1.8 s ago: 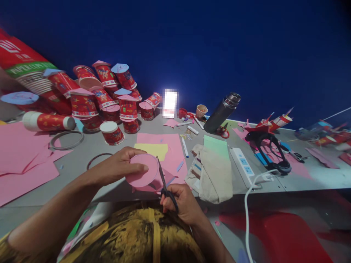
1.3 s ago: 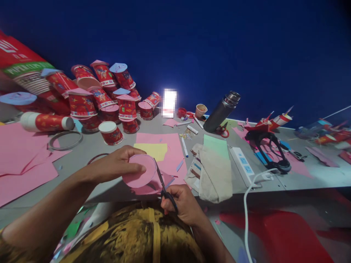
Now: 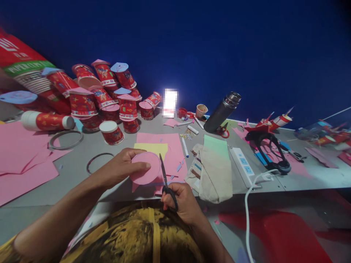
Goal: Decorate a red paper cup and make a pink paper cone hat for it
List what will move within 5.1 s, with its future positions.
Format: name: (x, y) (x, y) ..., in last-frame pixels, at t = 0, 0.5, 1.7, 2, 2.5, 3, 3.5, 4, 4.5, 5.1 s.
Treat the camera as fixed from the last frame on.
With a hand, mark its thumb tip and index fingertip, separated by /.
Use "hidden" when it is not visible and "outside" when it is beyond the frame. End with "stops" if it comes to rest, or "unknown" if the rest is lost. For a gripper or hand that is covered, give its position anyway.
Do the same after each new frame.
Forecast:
pink paper circle: (145, 168) (145, 168) (141, 179) (140, 181) (159, 173) (145, 172) (138, 173) (140, 173) (147, 163) (147, 161)
black scissors: (166, 183) (165, 184) (163, 188) (165, 187) (178, 169) (161, 174) (159, 181) (159, 182) (210, 157) (213, 159)
left hand: (153, 168)/(150, 170) (155, 169)/(152, 169) (147, 179)/(148, 182) (147, 183)/(144, 186) (162, 175)/(156, 179) (150, 166)/(147, 172) (146, 168)/(143, 170) (148, 170)/(144, 169) (149, 152)/(147, 158) (153, 164)/(152, 156)
right hand: (156, 198)/(163, 202) (156, 198)/(163, 203) (154, 209)/(163, 207) (156, 203)/(164, 204) (157, 180)/(164, 177) (154, 189)/(157, 192) (149, 200)/(157, 198) (149, 199)/(158, 200) (199, 160)/(205, 166) (211, 163)/(218, 160)

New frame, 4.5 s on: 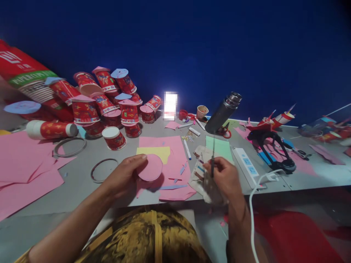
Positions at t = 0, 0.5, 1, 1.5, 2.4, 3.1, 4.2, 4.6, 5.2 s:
pink paper circle: (150, 168) (150, 166) (153, 146) (146, 137) (157, 161) (158, 161) (161, 156) (162, 150) (161, 156)
black scissors: (213, 159) (216, 160) (220, 160) (217, 158) stops
white marker with red tip: (200, 125) (200, 125) (200, 125) (200, 125) (200, 125) (200, 125) (197, 119) (196, 118) (179, 147)
pink and blue paper scraps: (175, 190) (175, 190) (175, 190) (175, 190) (220, 161) hidden hidden hidden hidden
left hand: (152, 157)/(150, 163) (156, 169)/(155, 161) (157, 144)/(155, 141) (147, 139)/(148, 139) (153, 167)/(156, 167) (153, 166)/(157, 162) (155, 160)/(161, 153) (156, 155)/(160, 155) (156, 167)/(159, 162)
right hand: (202, 162)/(208, 169) (214, 165)/(221, 161) (218, 164)/(224, 167) (178, 173)/(182, 155) (218, 158)/(224, 170) (198, 172)/(197, 174) (201, 126)/(200, 126) (197, 123)/(196, 114) (178, 147)/(176, 148)

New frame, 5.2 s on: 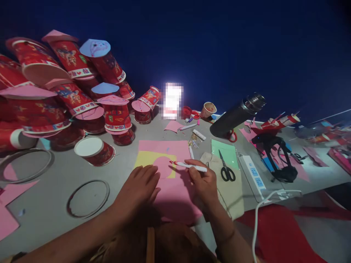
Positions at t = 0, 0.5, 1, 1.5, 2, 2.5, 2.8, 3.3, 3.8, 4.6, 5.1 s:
white marker with red tip: (189, 166) (174, 174) (167, 174) (167, 173) (169, 173) (168, 173) (168, 172) (172, 171) (168, 173) (184, 172) (175, 168)
right hand: (188, 166)/(183, 163) (172, 173)/(169, 170) (166, 175)/(163, 172) (165, 175)/(162, 171) (166, 174)/(163, 170) (165, 174)/(163, 170) (166, 174)/(163, 170) (170, 171)/(168, 168) (166, 173)/(164, 170) (182, 171)/(180, 169) (174, 167)/(171, 165)

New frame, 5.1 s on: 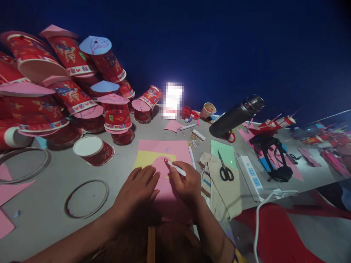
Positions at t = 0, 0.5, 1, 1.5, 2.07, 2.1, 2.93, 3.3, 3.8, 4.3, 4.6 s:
white marker with red tip: (175, 168) (179, 171) (179, 169) (169, 171) (169, 171) (169, 172) (172, 173) (169, 171) (169, 170) (171, 173) (173, 174)
right hand: (174, 167)/(171, 165) (177, 170)/(174, 168) (177, 169)/(173, 167) (167, 170)/(163, 168) (165, 172)/(162, 169) (165, 172)/(162, 169) (170, 173)/(166, 170) (166, 172)/(163, 169) (167, 171)/(163, 168) (168, 173)/(165, 170) (171, 174)/(167, 172)

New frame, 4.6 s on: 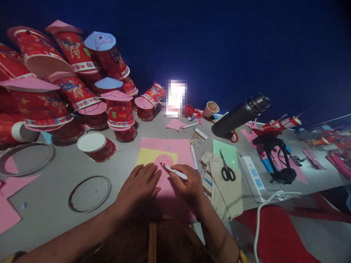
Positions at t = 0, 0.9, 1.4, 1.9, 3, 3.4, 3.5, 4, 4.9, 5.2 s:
white marker with red tip: (175, 172) (179, 172) (181, 172) (185, 172) (189, 169) (189, 169) (187, 169) (188, 168) (178, 162) (181, 164)
right hand: (173, 172)/(169, 170) (177, 172)/(173, 170) (179, 172)/(175, 170) (185, 171)/(181, 170) (187, 169)/(184, 168) (187, 168)/(184, 167) (186, 168)/(183, 168) (186, 167)/(183, 167) (176, 163)/(173, 162) (179, 163)/(176, 162)

